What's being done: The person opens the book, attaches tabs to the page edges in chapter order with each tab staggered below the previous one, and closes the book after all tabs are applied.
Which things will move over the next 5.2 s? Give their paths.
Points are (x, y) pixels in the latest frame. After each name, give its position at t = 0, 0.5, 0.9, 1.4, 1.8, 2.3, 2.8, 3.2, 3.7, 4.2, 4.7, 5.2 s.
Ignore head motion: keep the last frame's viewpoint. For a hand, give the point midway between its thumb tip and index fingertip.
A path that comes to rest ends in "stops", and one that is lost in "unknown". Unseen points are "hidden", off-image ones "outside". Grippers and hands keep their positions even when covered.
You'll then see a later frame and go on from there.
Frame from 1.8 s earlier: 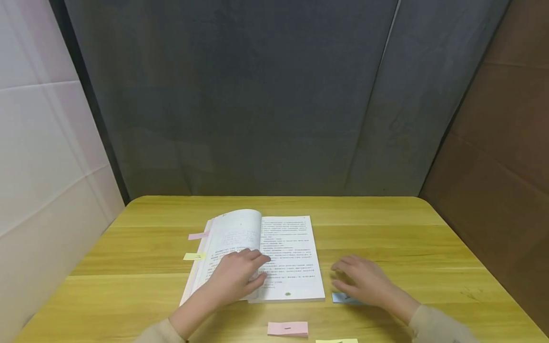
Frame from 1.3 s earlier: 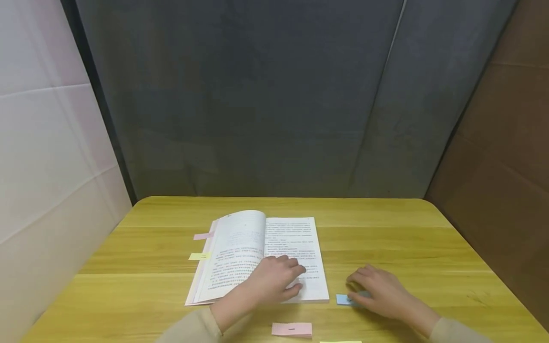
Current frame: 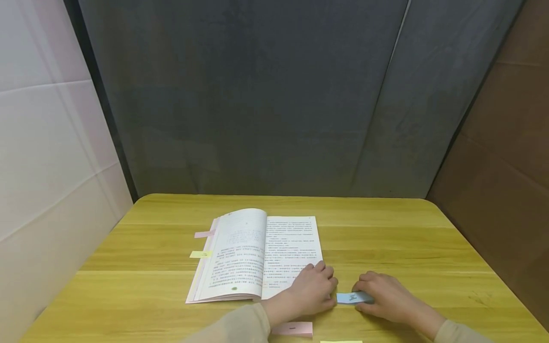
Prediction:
blue sticky tab pad: (355, 298) (352, 294) (345, 286) (332, 284) (328, 283) (327, 284) (330, 287) (333, 291) (350, 304) (370, 316) stops
single blue sticky tab: hidden hidden hidden hidden hidden hidden (332, 284) (334, 288) (348, 265) (350, 263) (342, 259) (331, 257)
left hand: (320, 293) (325, 295) (320, 286) (308, 284) (304, 284) (304, 285) (306, 287) (310, 291) (325, 303) (339, 315) (336, 317) (308, 298)
right hand: (342, 299) (337, 294) (335, 287) (324, 281) (322, 279) (320, 283) (321, 289) (330, 287) (347, 267) (347, 262) (339, 256) (326, 253)

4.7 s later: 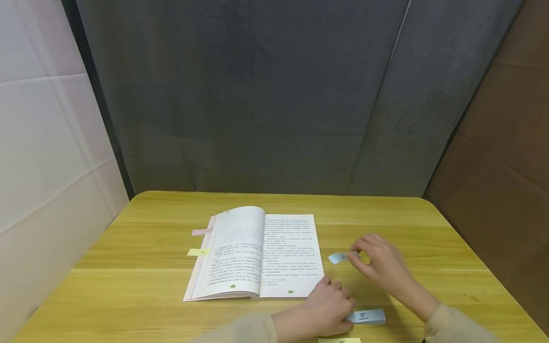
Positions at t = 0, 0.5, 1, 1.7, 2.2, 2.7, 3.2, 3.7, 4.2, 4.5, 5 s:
single blue sticky tab: (341, 257) (329, 255) (324, 258) (327, 269) (328, 269) (329, 269) (329, 270) (329, 270) (328, 269) (329, 267) (321, 269)
left hand: (334, 315) (307, 296) (292, 278) (310, 281) (311, 283) (307, 283) (307, 285) (309, 284) (301, 284) (278, 276) (231, 281)
right hand: (337, 254) (324, 251) (320, 254) (321, 262) (321, 263) (326, 264) (328, 266) (328, 267) (328, 264) (329, 251) (318, 258)

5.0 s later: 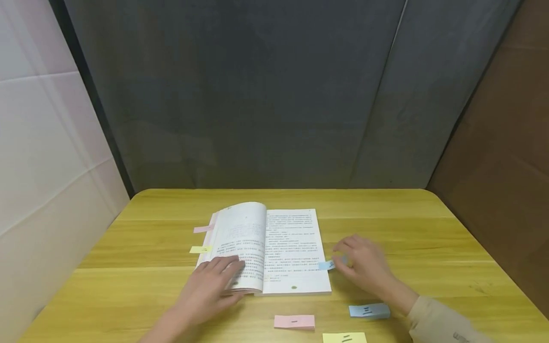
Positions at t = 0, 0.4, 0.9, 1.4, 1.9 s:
left hand: (234, 278) (220, 280) (207, 279) (202, 272) unknown
right hand: (321, 254) (308, 276) (307, 281) (307, 283) unknown

